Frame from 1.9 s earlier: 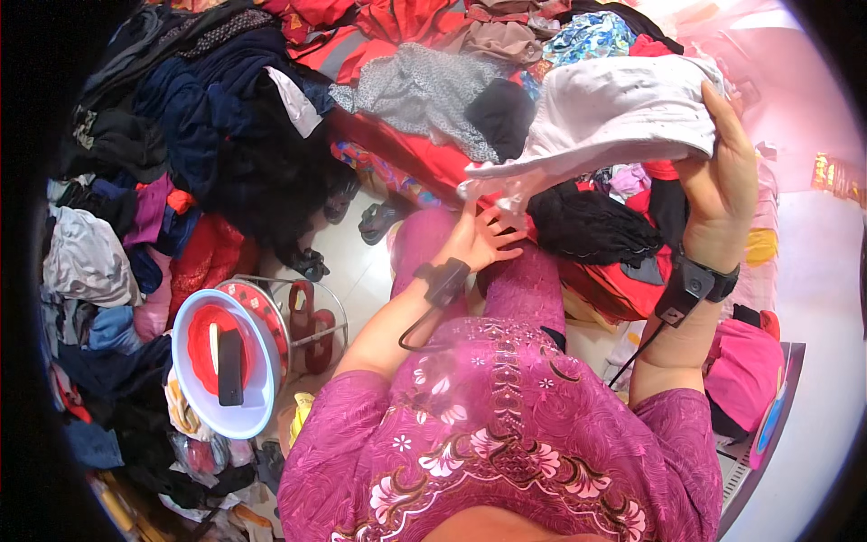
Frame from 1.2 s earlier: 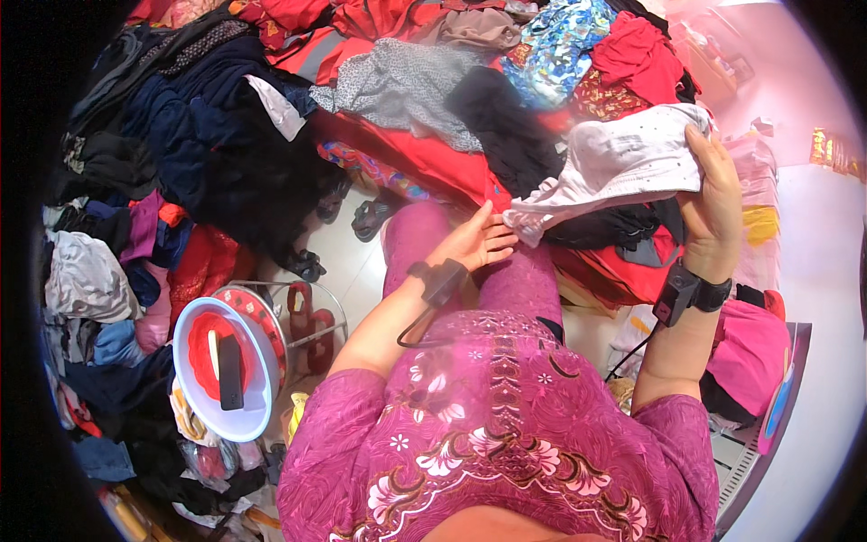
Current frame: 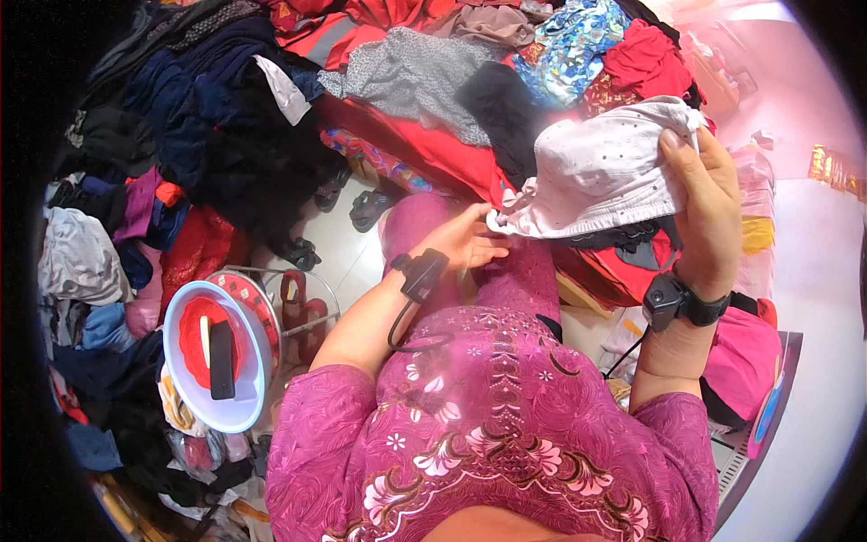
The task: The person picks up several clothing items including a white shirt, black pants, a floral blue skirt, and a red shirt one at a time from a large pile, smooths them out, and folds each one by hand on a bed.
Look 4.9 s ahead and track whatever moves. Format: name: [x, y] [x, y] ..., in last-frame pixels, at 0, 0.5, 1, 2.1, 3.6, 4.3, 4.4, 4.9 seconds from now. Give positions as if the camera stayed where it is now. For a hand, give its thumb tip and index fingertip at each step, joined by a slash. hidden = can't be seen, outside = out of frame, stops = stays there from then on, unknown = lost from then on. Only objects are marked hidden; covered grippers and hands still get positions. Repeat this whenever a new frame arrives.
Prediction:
white bra: [607, 171] [601, 170] [618, 162] [554, 176] [554, 215] [523, 201] [529, 211] [543, 248]
left hand: [488, 204]/[505, 233] [489, 226]/[496, 214] [449, 176]/[460, 165] [521, 189]/[531, 186] [536, 218]/[543, 209] [524, 217]/[528, 187] [526, 224]/[531, 187] [554, 243]/[559, 233]
right hand: [675, 137]/[655, 115] [694, 129]/[672, 104] [710, 155]/[700, 139] [534, 209]/[537, 196] [590, 214]/[593, 200] [538, 239]/[543, 217] [558, 219]/[569, 198] [568, 230]/[556, 214]

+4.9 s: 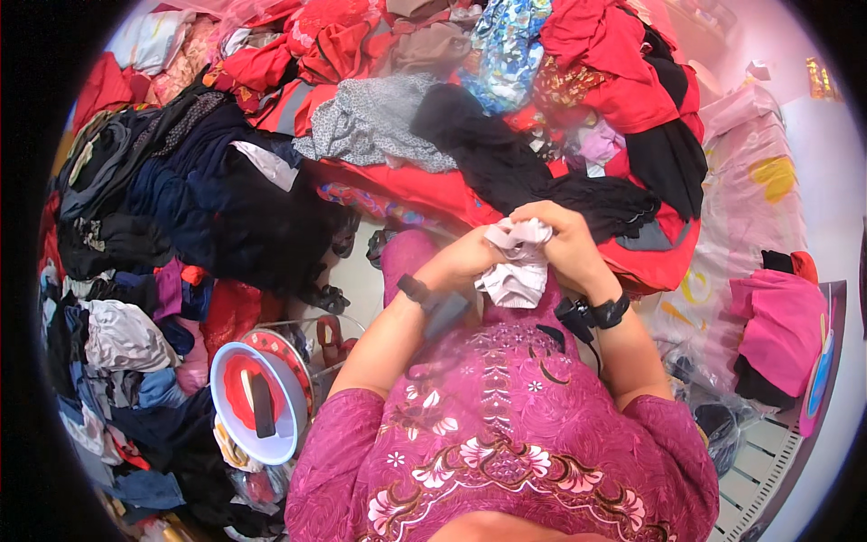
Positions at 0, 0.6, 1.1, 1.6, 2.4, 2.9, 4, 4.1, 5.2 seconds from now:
white bra: [516, 260] [494, 237] [483, 220] [281, 324] [380, 459] hidden hidden hidden hidden
yellow bag: hidden hidden hidden [358, 449] [358, 449] [356, 469] [347, 436] stops
black pants: [528, 180] [528, 180] [528, 180] [528, 180] [528, 180] [528, 180] [528, 180] [528, 180] [534, 132]
left hand: [527, 253]/[534, 240] [480, 221]/[500, 217] [472, 209]/[484, 206] [276, 336]/[251, 302] [382, 465]/[365, 460] [351, 481]/[335, 471] [443, 267]/[443, 253] [463, 256]/[462, 244] [379, 82]/[381, 68]
right hand: [539, 236]/[519, 223] [516, 260]/[503, 229] [502, 253]/[490, 230] [541, 216]/[541, 215] [399, 369]/[390, 356] [364, 443]/[366, 440] [571, 242]/[569, 243] [582, 242]/[581, 242] [692, 131]/[695, 126]

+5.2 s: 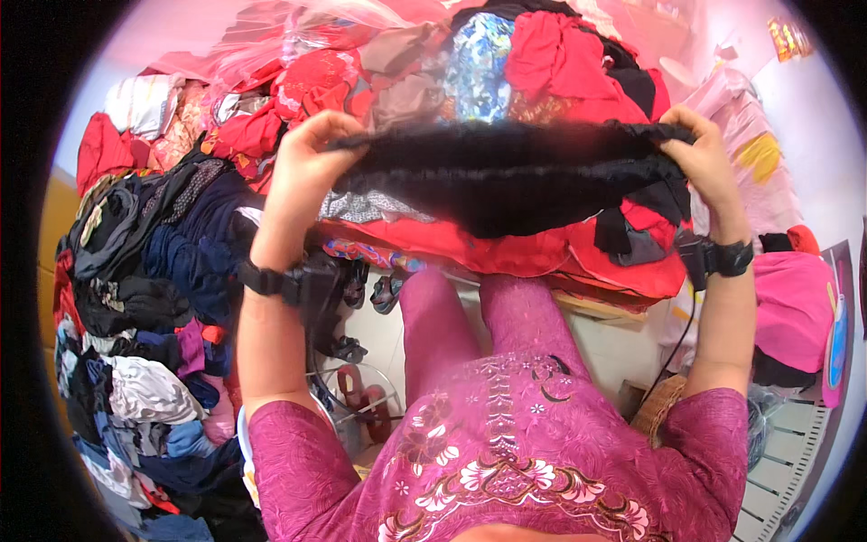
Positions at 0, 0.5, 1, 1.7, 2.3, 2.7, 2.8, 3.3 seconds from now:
black pants: [508, 176] [401, 101] [409, 100] [447, 192] [471, 116] [494, 131] [498, 144] [466, 152]
left hand: [360, 152]/[360, 138] [174, 33]/[191, 13] [137, 73]/[165, 37] [197, 194]/[187, 195] outside unknown

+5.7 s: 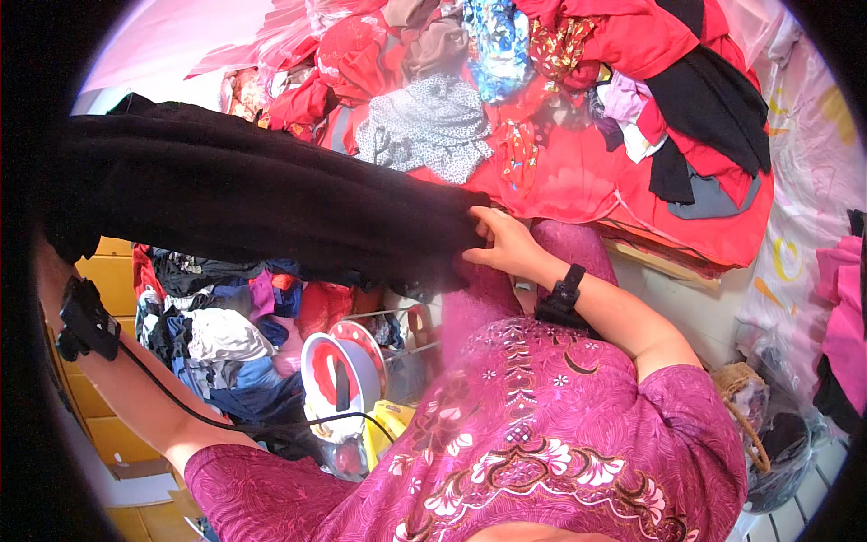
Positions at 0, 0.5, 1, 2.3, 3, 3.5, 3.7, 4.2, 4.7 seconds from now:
black pants: [264, 196] [284, 204] [302, 234] [537, 175] [601, 186] [600, 182] [619, 187] [646, 199] [627, 204]
right hand: [470, 253]/[472, 217] [513, 235]/[503, 217] [569, 212]/[562, 199] [698, 159]/[713, 161] [686, 195]/[695, 185] [636, 207]/[643, 191] [663, 212]/[670, 198] [697, 217]/[699, 213] [650, 211]/[653, 188]

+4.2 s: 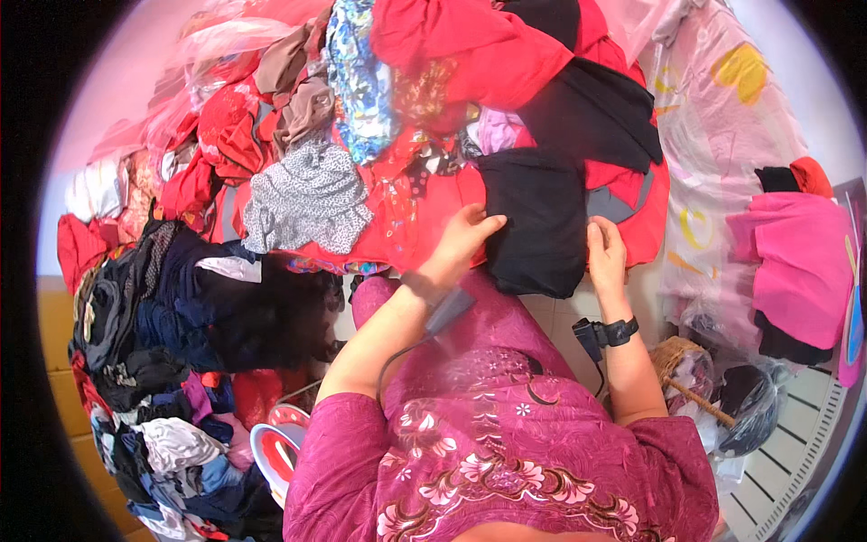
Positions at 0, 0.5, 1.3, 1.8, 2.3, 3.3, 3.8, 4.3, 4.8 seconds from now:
black pants: [535, 221] [505, 240] [238, 241] [179, 194] stops
blue floral garment: [359, 79] [359, 79] [359, 79] [359, 79] [359, 79] [369, 73] [347, 76] [425, 224] [412, 235]
left hand: [498, 218]/[486, 207] [486, 244]/[500, 223] [218, 226]/[224, 213] [234, 207]/[239, 202] [321, 256]/[324, 249] [350, 306]/[352, 303] [358, 283]/[365, 285] [403, 238]/[415, 214] [406, 290]/[397, 253]
right hand: [591, 227]/[593, 221] [539, 239]/[539, 215] [467, 241]/[467, 237] [497, 226]/[497, 226] [587, 86]/[582, 86] [368, 20]/[386, 1] [391, 58]/[386, 62] [483, 306]/[480, 299] [402, 261]/[399, 237]

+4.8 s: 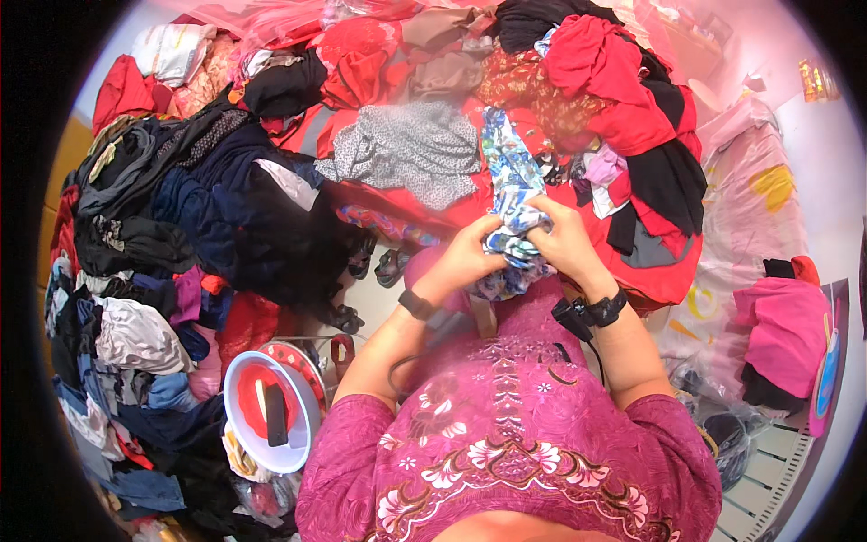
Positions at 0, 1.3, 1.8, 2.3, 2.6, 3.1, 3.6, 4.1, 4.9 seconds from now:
blue floral garment: [515, 217] [560, 220] [622, 164] [537, 142] [506, 90] [414, 162] [460, 119] [490, 76] [504, 218]
left hand: [505, 256]/[511, 222] [548, 247]/[551, 232] [591, 274]/[612, 237] [444, 87]/[438, 96] [332, 67]/[313, 71] [378, 47]/[393, 31] outside [271, 27]/[272, 17] [226, 204]/[249, 166]
right hand: [524, 227]/[524, 208] [587, 178]/[584, 164] [668, 24]/[647, 21] [627, 9]/[628, 15] outside [659, 8]/[673, 18] [511, 112]/[507, 98] [713, 5]/outside [781, 106]/[754, 97]

